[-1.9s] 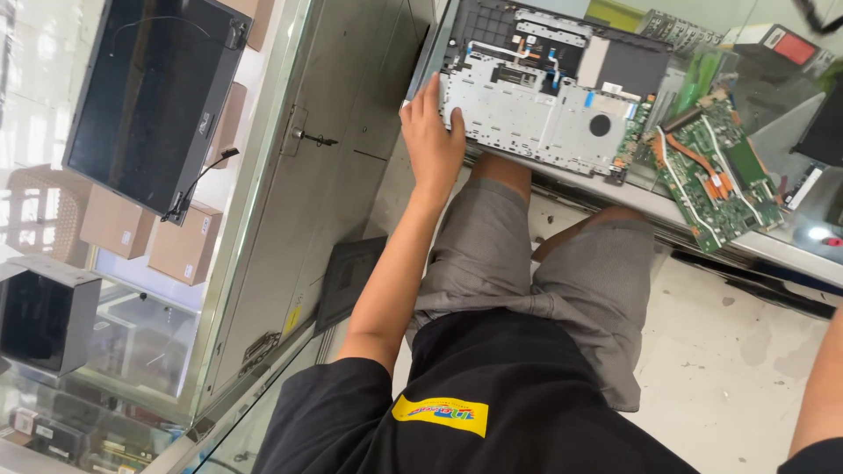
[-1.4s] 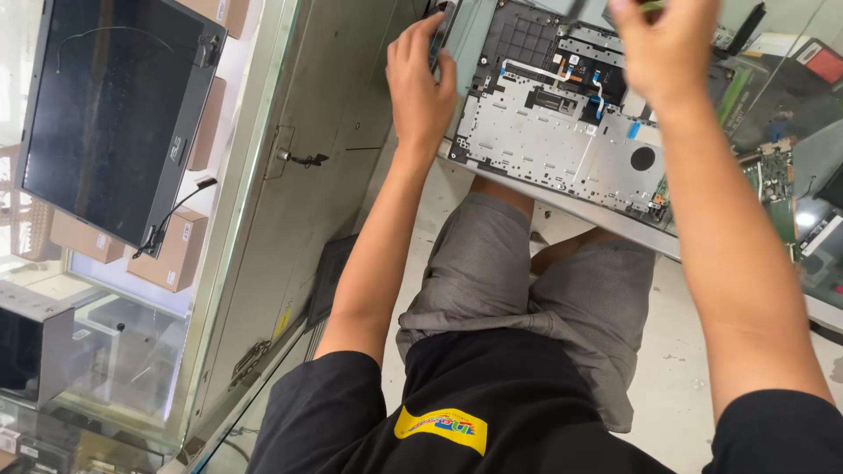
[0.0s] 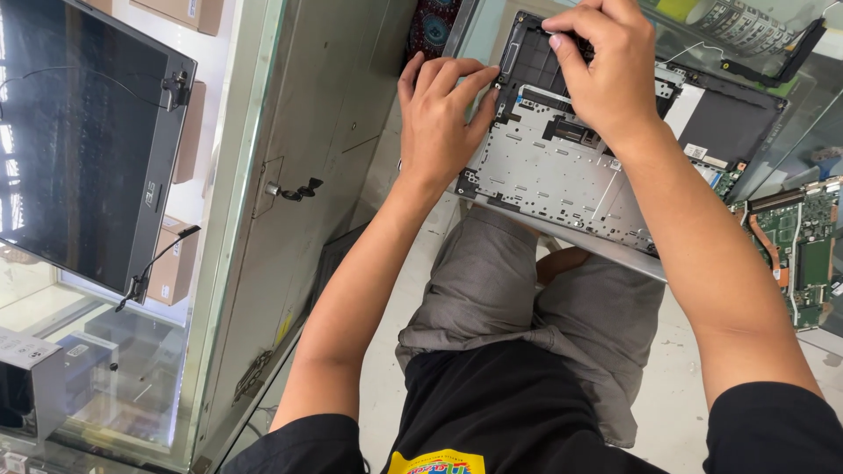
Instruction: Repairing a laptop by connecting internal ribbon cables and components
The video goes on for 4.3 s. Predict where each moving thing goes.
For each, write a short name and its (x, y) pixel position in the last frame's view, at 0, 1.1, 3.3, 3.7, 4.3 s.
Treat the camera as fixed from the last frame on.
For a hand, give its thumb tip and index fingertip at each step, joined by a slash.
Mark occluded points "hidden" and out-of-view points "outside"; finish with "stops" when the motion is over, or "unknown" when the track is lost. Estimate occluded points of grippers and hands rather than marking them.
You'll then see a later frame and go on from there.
long L-shaped black speaker: (780, 76) (780, 76) hidden (805, 117) (780, 99)
left hand: (490, 87)/(496, 71) (467, 95)/(488, 82) (485, 98)/(506, 55) stops
right hand: (555, 35)/(547, 24) (536, 59)/(523, 58) unknown

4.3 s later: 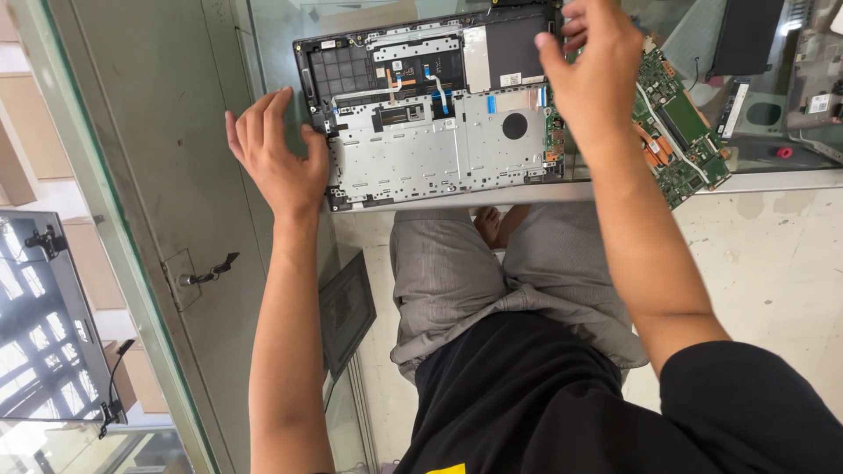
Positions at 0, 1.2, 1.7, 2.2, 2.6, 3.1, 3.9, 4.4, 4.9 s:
long L-shaped black speaker: (547, 7) (553, 10) (528, 6) outside (559, 7) (559, 24) stops
left hand: (302, 129)/(292, 94) (469, 55)/(464, 37) (495, 17)/(495, 14) (495, 10)/(501, 8) (502, 25)/(516, 10) (548, 66)/(549, 61) (553, 64)/(550, 57) (538, 78)/(550, 65) (538, 82)/(556, 64)
right hand: (541, 34)/(564, 19) (553, 42)/(555, 7) (543, 19)/(523, 13) (578, 40)/(577, 28) (590, 41)/(581, 32) (579, 86)/(578, 76) (585, 76)/(564, 66) (563, 78)/(563, 82) (560, 93)/(563, 82)

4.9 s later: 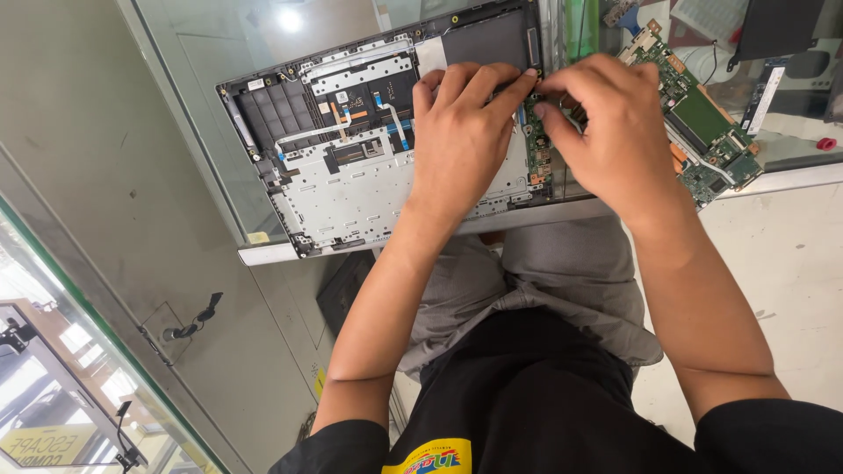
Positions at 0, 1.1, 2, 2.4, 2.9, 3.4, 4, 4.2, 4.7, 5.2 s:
left hand: (510, 95)/(530, 73) (500, 95)/(525, 73) (497, 95)/(524, 73) (493, 97)/(523, 73) (504, 97)/(517, 95) (506, 96)/(523, 88) (506, 99)/(523, 89) (504, 100)/(522, 90) (506, 97)/(521, 87) (499, 98)/(518, 88)
right hand: (540, 104)/(542, 91) (550, 93)/(543, 86) (541, 93)/(545, 89) (542, 88)/(545, 84) (547, 88)/(549, 83) (562, 88)/(542, 86) (557, 87)/(543, 87) (551, 89)/(546, 87) stops

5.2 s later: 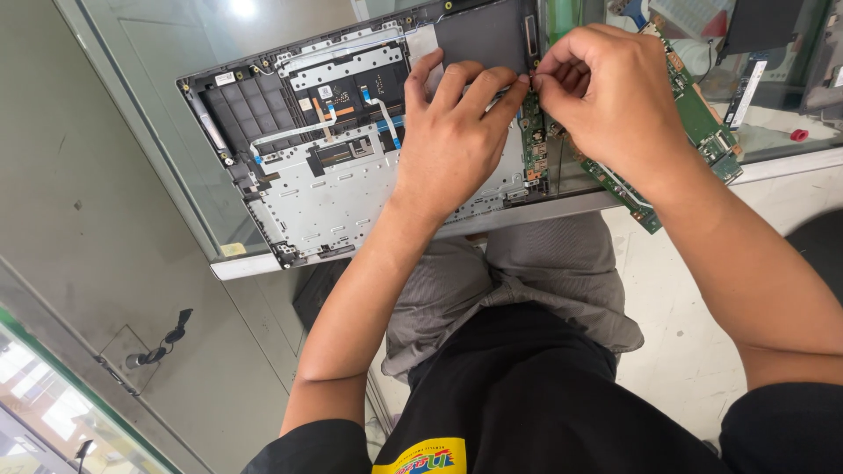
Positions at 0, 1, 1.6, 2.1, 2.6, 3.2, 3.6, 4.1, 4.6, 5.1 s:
left hand: (498, 93)/(518, 81) (504, 89)/(523, 82) (505, 90)/(523, 78) (494, 86)/(529, 60) (498, 86)/(526, 58) (496, 93)/(528, 61) (497, 90)/(525, 61) (501, 102)/(517, 85) (496, 104)/(519, 82) (508, 86)/(525, 76)
right hand: (543, 78)/(543, 77) (549, 80)/(544, 75) (549, 80)/(545, 77) (538, 78)/(549, 84) (548, 76)/(550, 78) (554, 75)/(550, 60) (552, 84)/(547, 74) (544, 85)/(545, 75) (551, 79)/(545, 78) (559, 77)/(557, 84)

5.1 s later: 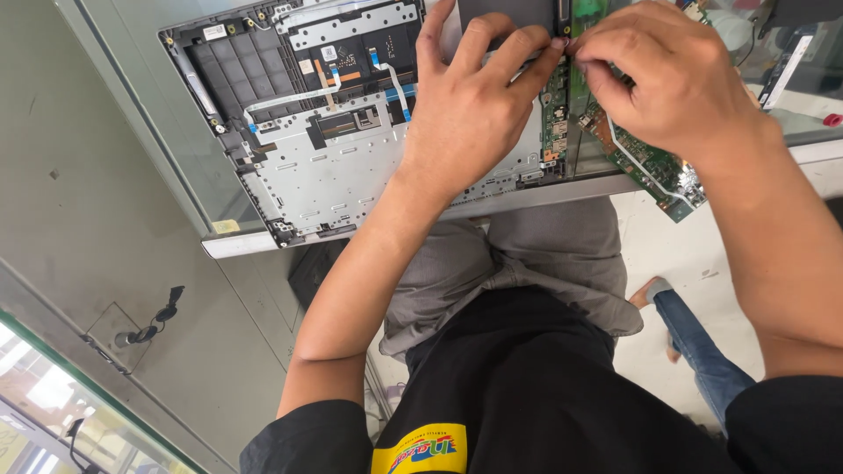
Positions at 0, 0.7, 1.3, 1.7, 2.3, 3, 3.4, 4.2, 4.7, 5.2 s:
left hand: (536, 52)/(555, 42) (539, 56)/(556, 46) (535, 57)/(555, 47) (510, 77)/(553, 41) (521, 60)/(555, 48) (535, 54)/(552, 44) (517, 58)/(549, 46) (511, 52)/(558, 17) (522, 53)/(555, 22) (526, 61)/(549, 54)
right hand: (588, 45)/(587, 53) (568, 51)/(582, 52) (574, 45)/(584, 52) (582, 46)/(597, 43) (576, 43)/(584, 49) (577, 46)/(584, 51) (585, 44)/(591, 34) (589, 53)/(577, 53) (578, 58)/(589, 47) (567, 53)/(569, 52)

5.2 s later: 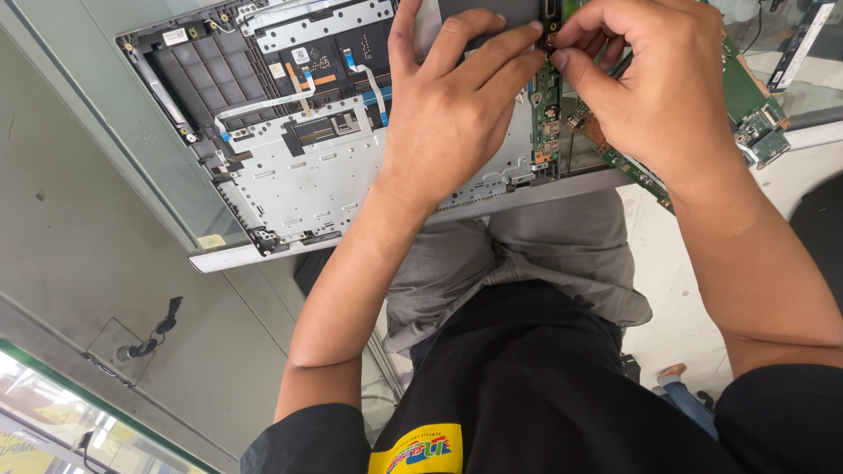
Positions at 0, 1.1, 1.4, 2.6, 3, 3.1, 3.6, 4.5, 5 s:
left hand: (514, 60)/(538, 53) (513, 58)/(540, 47) (516, 56)/(540, 45) (520, 56)/(535, 54) (508, 63)/(535, 48) (501, 60)/(541, 25) (512, 49)/(546, 19) (453, 72)/(487, 33) outside

